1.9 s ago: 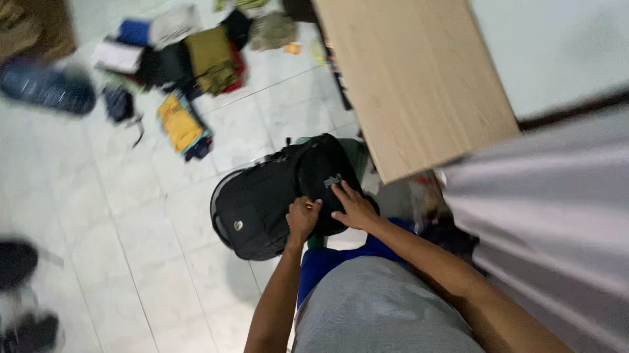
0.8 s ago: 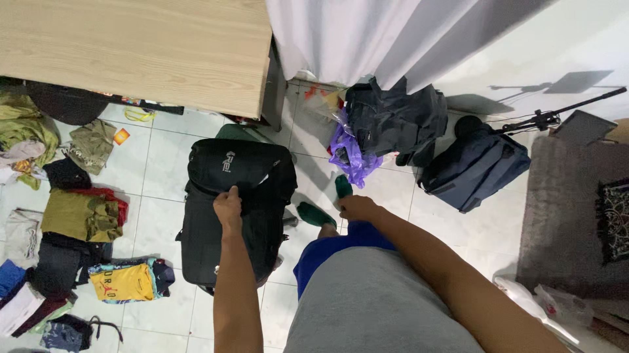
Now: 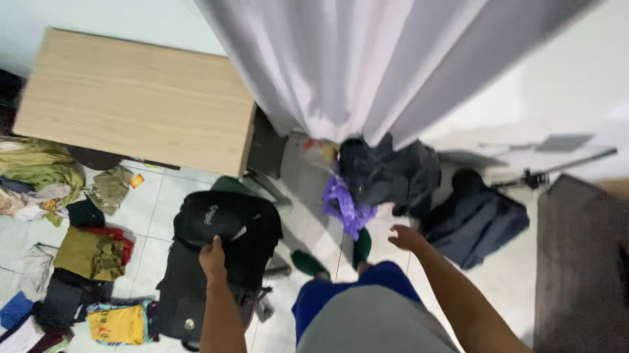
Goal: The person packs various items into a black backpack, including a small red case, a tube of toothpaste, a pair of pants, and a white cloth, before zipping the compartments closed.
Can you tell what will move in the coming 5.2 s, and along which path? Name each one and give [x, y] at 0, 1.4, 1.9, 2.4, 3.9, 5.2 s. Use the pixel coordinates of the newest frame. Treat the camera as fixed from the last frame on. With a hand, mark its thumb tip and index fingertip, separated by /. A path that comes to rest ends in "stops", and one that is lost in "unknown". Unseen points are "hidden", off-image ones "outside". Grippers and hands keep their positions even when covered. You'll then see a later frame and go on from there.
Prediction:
dark grey pants: [388, 174] [388, 174] [388, 163] [384, 166] [249, 218] [198, 233]
black backpack: [218, 265] [231, 241] [211, 246] [217, 242] [172, 285] [172, 285]
left hand: [214, 235]/[216, 250] [226, 236]/[229, 247] [209, 259]/[209, 268] [221, 245]/[223, 255] [248, 203]/[256, 207] [196, 238]/[206, 225]
right hand: [378, 236]/[382, 223] [392, 190]/[411, 181] [398, 171]/[404, 184] [397, 184]/[405, 188] [275, 229]/[275, 232] [247, 186]/[250, 189]

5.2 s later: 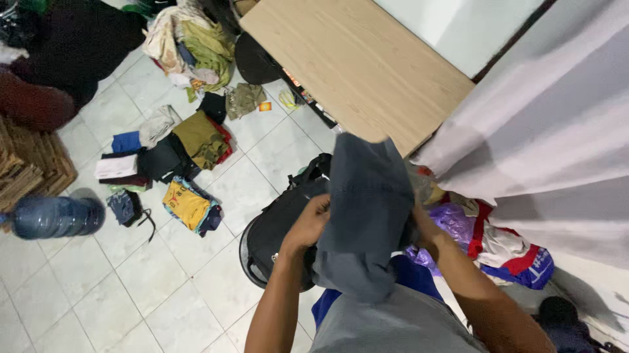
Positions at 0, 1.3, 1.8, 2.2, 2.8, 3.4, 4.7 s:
dark grey pants: [366, 216] [362, 185] [332, 194] [373, 163] [454, 134] [483, 224] [392, 11]
dark green garment: hidden hidden [316, 287] [316, 287] [316, 287] [316, 287] [356, 194]
left hand: [351, 215]/[356, 206] [287, 215]/[287, 214] [351, 206]/[357, 191] [331, 183]/[290, 133] [314, 100]/[309, 64] [428, 176]/[486, 147] [330, 187]/[333, 186]
right hand: [398, 193]/[385, 194] [430, 155]/[430, 153] [368, 216]/[350, 150] [438, 118]/[448, 100] [583, 98]/[595, 77] [503, 215]/[528, 173] [427, 71]/[420, 33]

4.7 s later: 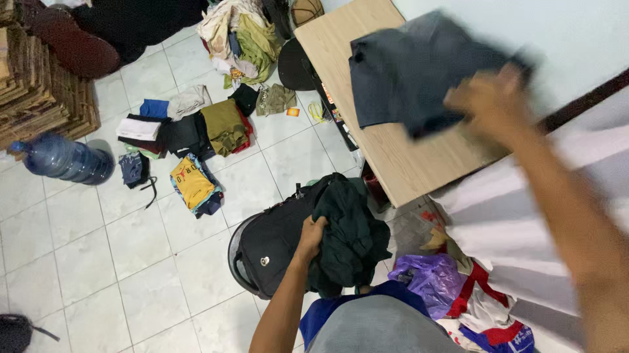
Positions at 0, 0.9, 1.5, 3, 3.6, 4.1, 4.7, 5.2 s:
dark grey pants: [428, 76] [390, 131] stops
dark green garment: [348, 235] [343, 265] [350, 313] outside stops
left hand: [326, 219]/[328, 218] [338, 245]/[350, 236] [325, 288]/[331, 284] [302, 274]/[305, 245] stops
right hand: [449, 138]/[451, 100] [375, 247]/[371, 238] [377, 338]/[381, 321] [316, 320]/[321, 306] [317, 315]/[323, 301] [319, 319]/[327, 305] [325, 319]/[330, 307] [325, 322]/[329, 309]

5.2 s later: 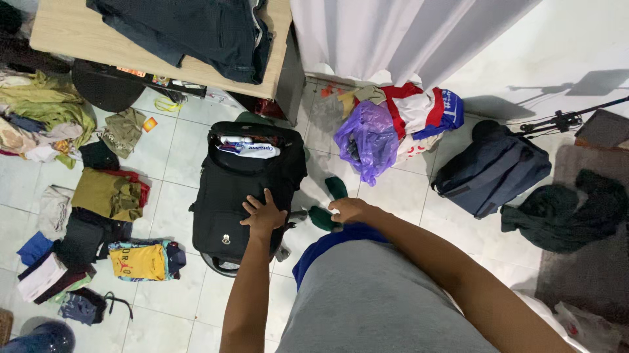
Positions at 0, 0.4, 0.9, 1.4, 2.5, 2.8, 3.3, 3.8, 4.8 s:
dark grey pants: [195, 29] [195, 29] [195, 29] [195, 29] [195, 29] [195, 29] [195, 29] [195, 29] outside
black backpack: [248, 193] [248, 193] [248, 193] [248, 193] [258, 186] [261, 184] [271, 183] stops
left hand: [288, 212]/[266, 189] [289, 213]/[269, 191] [290, 213]/[272, 193] [281, 201]/[255, 188] [274, 174]/[245, 167] [267, 187]/[239, 179] [258, 197]/[228, 194] [267, 195]/[239, 191] [265, 109]/[236, 103]
right hand: [334, 219]/[330, 209] [334, 219]/[331, 210] [326, 208]/[323, 198] [312, 177]/[297, 154] [235, 130]/[228, 127] [238, 123]/[235, 120] [267, 182]/[250, 171] [265, 177]/[255, 168] [262, 64]/[255, 64]

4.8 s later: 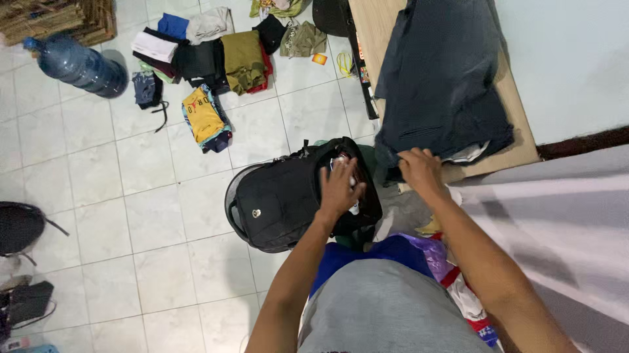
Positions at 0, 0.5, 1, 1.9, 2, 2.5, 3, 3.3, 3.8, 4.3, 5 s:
dark grey pants: [442, 83] [439, 82] [447, 85] [457, 93] [457, 92] [462, 100] [473, 112] [573, 41] [536, 79] outside [473, 96]
left hand: [363, 185]/[353, 158] [377, 165]/[381, 150] [383, 163]/[380, 144] [405, 154]/[378, 143] [411, 145]/[383, 137] [422, 136]/[410, 137] [424, 124]/[406, 126] [443, 70]/[474, 68] [462, 86]/[457, 76] outside [462, 161]/[444, 164]
right hand: [402, 162]/[400, 154] [443, 157]/[452, 142] [474, 137]/[484, 138] [485, 133]/[489, 134] [484, 128]/[490, 131] [502, 102]/[477, 121] [502, 100]/[474, 112] [576, 42]/[524, 58] outside/[545, 26] outside [502, 133]/[504, 131]

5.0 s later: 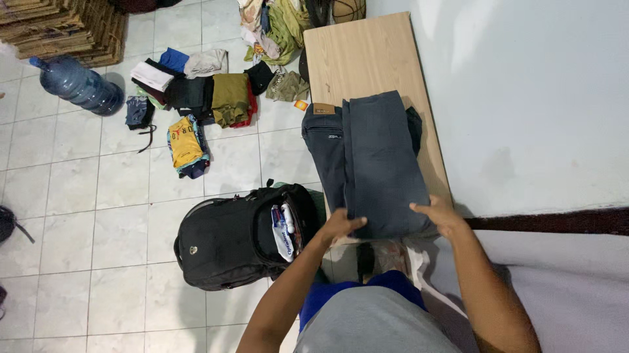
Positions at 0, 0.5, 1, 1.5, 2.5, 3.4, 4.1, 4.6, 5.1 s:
dark grey pants: [371, 165] [417, 124] [403, 73] [378, 144] [376, 169] [374, 69] stops
black backpack: [248, 238] [248, 238] [248, 238] [248, 238] [248, 238] [249, 215] [226, 223] [224, 230] [218, 233]
left hand: [368, 219]/[360, 218] [364, 97]/[365, 97] outside [363, 224]/[363, 216] [364, 182]/[358, 158] [290, 218]/[271, 208] [288, 219]/[276, 212] [236, 235]/[225, 221] [184, 249]/[187, 254]
right hand: [411, 200]/[424, 198] [504, 77]/[545, 13] outside [426, 206]/[436, 177] [364, 206]/[370, 176] [362, 107]/[367, 81] [349, 187]/[350, 168] [295, 233]/[307, 216] [294, 225]/[310, 218]

